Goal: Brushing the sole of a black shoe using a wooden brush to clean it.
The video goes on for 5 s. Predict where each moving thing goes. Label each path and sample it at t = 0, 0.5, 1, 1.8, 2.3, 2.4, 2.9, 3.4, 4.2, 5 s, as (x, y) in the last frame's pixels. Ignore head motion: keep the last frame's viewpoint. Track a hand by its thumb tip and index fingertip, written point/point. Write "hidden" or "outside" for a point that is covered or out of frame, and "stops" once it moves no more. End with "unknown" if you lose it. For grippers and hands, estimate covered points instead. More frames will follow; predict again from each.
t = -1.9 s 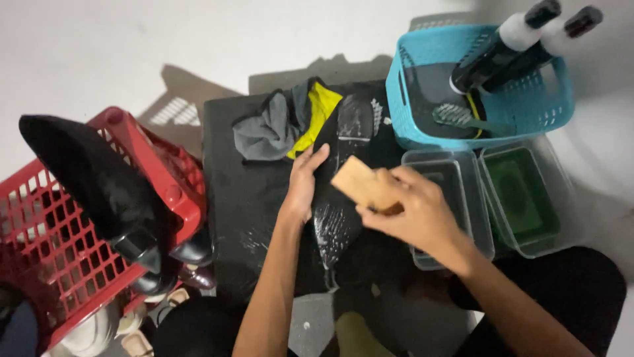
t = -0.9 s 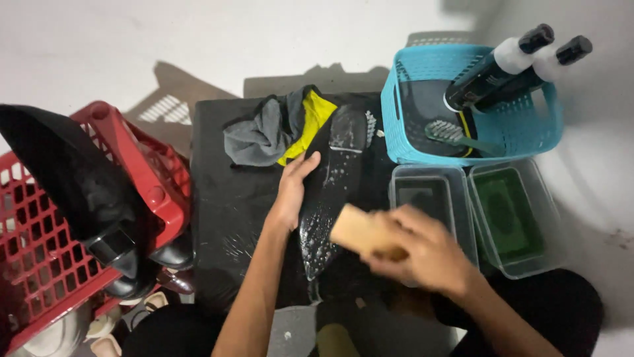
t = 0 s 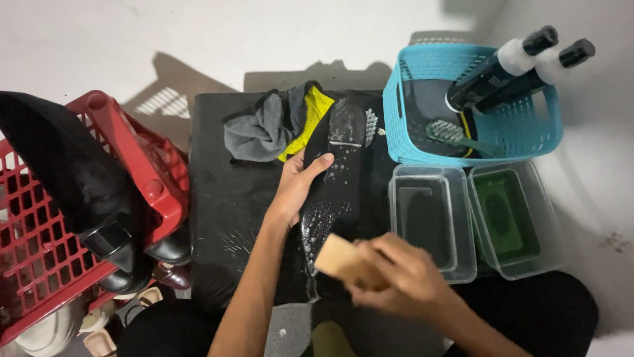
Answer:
black pointed shoe: (332, 186) (333, 188) (326, 188) (329, 191) (331, 187) (327, 189) (326, 192) (331, 194) (332, 200) (342, 196)
wooden block brush: (351, 263) (350, 264) (360, 198) (353, 179) (345, 230) (363, 189) (364, 223) (375, 210) (377, 208) (373, 174)
left hand: (327, 160)/(332, 149) (327, 160)/(332, 151) (309, 143)/(323, 149) (316, 144)/(326, 150) (317, 144)/(328, 149) (313, 144)/(324, 149) (316, 147)/(327, 150) (338, 173)/(329, 156) (344, 217)/(332, 172) (349, 223)/(336, 173)
right hand: (355, 284)/(356, 246) (357, 286)/(356, 251) (361, 220)/(372, 186) (353, 201)/(366, 170) (350, 254)/(351, 222) (362, 211)/(376, 182) (367, 248)/(366, 212) (373, 235)/(378, 201) (374, 231)/(378, 190) (372, 189)/(380, 155)

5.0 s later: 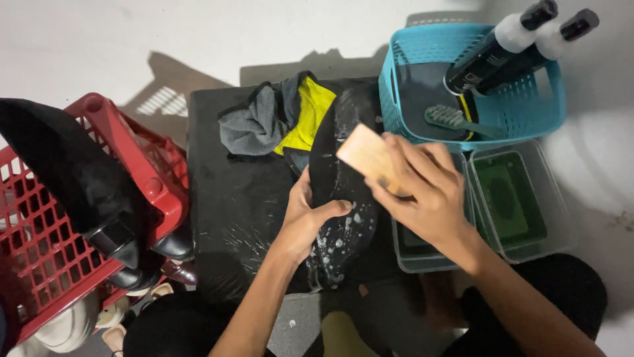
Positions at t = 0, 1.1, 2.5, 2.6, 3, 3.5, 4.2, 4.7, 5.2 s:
black pointed shoe: (344, 185) (339, 185) (315, 173) (317, 168) (316, 167) (308, 168) (323, 184) (325, 182) (334, 189)
wooden block brush: (374, 162) (385, 176) (352, 229) (335, 282) (333, 282) (326, 313) (343, 235) (357, 201) (382, 173)
left hand: (351, 212)/(336, 163) (336, 206)/(330, 162) (302, 195)/(303, 151) (301, 194)/(306, 161) (301, 192)/(306, 164) (290, 185)/(298, 161) (300, 154)/(316, 157) (302, 156)/(322, 171) (315, 170)/(329, 179)
right hand: (373, 177)/(380, 142) (381, 201)/(387, 153) (360, 246)/(356, 207) (346, 288)/(331, 267) (342, 292)/(332, 270) (338, 319)/(324, 298) (344, 256)/(341, 220) (359, 221)/(363, 189) (377, 190)/(393, 150)

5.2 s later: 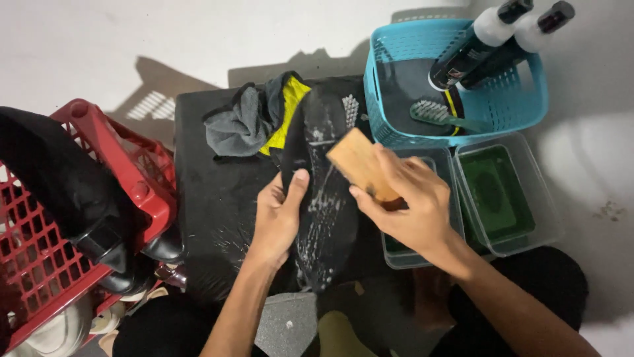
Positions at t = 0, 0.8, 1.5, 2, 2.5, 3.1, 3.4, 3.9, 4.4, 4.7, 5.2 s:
black pointed shoe: (321, 186) (325, 204) (296, 177) (288, 173) (288, 177) (309, 178) (307, 184) (312, 192) (315, 192) (313, 190) (308, 191)
wooden block brush: (366, 169) (361, 179) (349, 230) (347, 212) (351, 202) (318, 276) (346, 230) (336, 253) (330, 261) (337, 231) (355, 217)
left hand: (302, 168)/(316, 177) (317, 190)/(323, 188) (297, 193)/(287, 165) (278, 189)/(277, 162) (274, 182)/(276, 164) (271, 163)/(299, 156) (277, 171)/(299, 162) (278, 173)/(305, 172) (282, 175)/(308, 167) (283, 175)/(308, 169) (290, 180)/(304, 173)
right hand: (362, 186)/(374, 146) (358, 197)/(359, 155) (358, 249)/(340, 212) (355, 232)/(350, 187) (355, 224)/(353, 178) (326, 280)/(311, 264) (350, 243)/(346, 208) (343, 264)/(332, 232) (337, 274)/(326, 246) (342, 248)/(339, 214) (355, 233)/(362, 197)

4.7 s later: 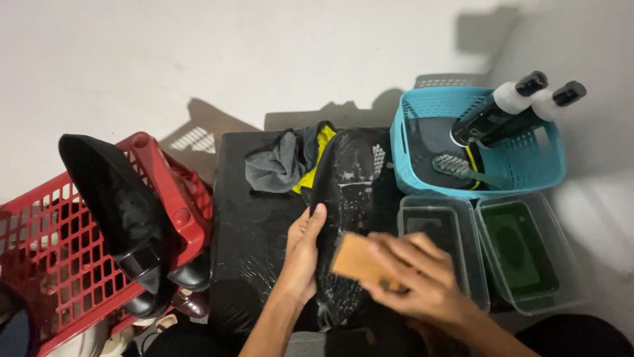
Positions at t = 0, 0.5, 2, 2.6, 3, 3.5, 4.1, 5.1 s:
black pointed shoe: (347, 223) (342, 224) (367, 256) (368, 259) (371, 259) (371, 261) (372, 258) (355, 252)
wooden block brush: (369, 262) (385, 250) (436, 209) (437, 207) (439, 198) (420, 213) (424, 210) (391, 236)
left hand: (322, 208)/(343, 203) (327, 212)/(339, 207) (365, 271)/(373, 235) (364, 267)/(369, 241) (365, 271)/(375, 242) (366, 277)/(371, 254) (367, 273)/(373, 252) (340, 230)/(351, 229)
right hand: (371, 279)/(372, 246) (383, 266)/(393, 232) (426, 225)/(454, 196) (431, 220)/(452, 188) (429, 217)/(458, 185) (415, 233)/(433, 193) (414, 231)/(438, 193) (392, 257)/(396, 220)

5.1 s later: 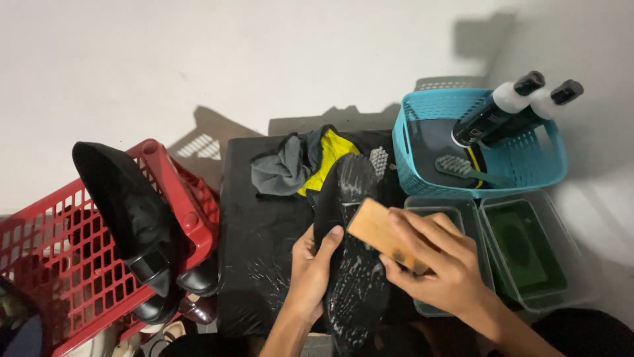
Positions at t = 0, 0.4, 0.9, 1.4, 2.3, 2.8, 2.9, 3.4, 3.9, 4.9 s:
black pointed shoe: (353, 253) (357, 252) (359, 255) (348, 250) (332, 229) (331, 228) (332, 225) (329, 230) (337, 229) (323, 220)
wooden block brush: (387, 235) (393, 218) (389, 222) (389, 232) (351, 313) (356, 303) (344, 336) (368, 275) (349, 317) (338, 346)
left hand: (337, 232)/(348, 230) (344, 236)/(354, 229) (343, 236)/(356, 234) (329, 225)/(344, 216) (308, 215)/(323, 215) (308, 211)/(323, 212) (308, 211)/(323, 210) (305, 210)/(321, 208) (316, 215)/(328, 210) (293, 208)/(311, 209)
right hand: (390, 256)/(392, 219) (393, 233)/(400, 202) (390, 243)/(394, 208) (390, 257)/(392, 214) (359, 333)/(349, 305) (364, 322)/(356, 288) (356, 341)/(340, 323) (367, 300)/(373, 255) (358, 334)/(347, 297) (353, 348)/(340, 333)

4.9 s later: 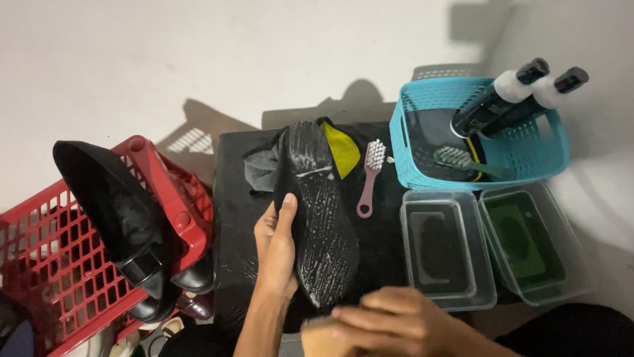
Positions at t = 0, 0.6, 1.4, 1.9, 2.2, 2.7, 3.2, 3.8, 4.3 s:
black pointed shoe: (319, 213) (316, 220) (336, 217) (339, 219) (338, 220) (334, 219) (336, 220) (340, 219) (337, 234)
wooden block brush: (333, 340) (366, 262) (357, 275) (359, 261) (350, 289) (359, 273) (381, 223) (359, 256) (366, 231)
left hand: (289, 201)/(307, 202) (291, 197)/(307, 199) (320, 195)/(324, 181) (335, 210)/(328, 190) (333, 211)/(327, 189) (327, 208)/(325, 191) (328, 208)/(325, 192) (330, 206)/(332, 195) (321, 205)/(332, 199)
right hand: (348, 342)/(335, 327) (368, 281)/(371, 247) (362, 291)/(357, 261) (365, 278)/(361, 247) (357, 300)/(348, 278) (367, 288)/(356, 262) (386, 242)/(393, 212) (367, 271)/(362, 252) (373, 255)/(379, 218)

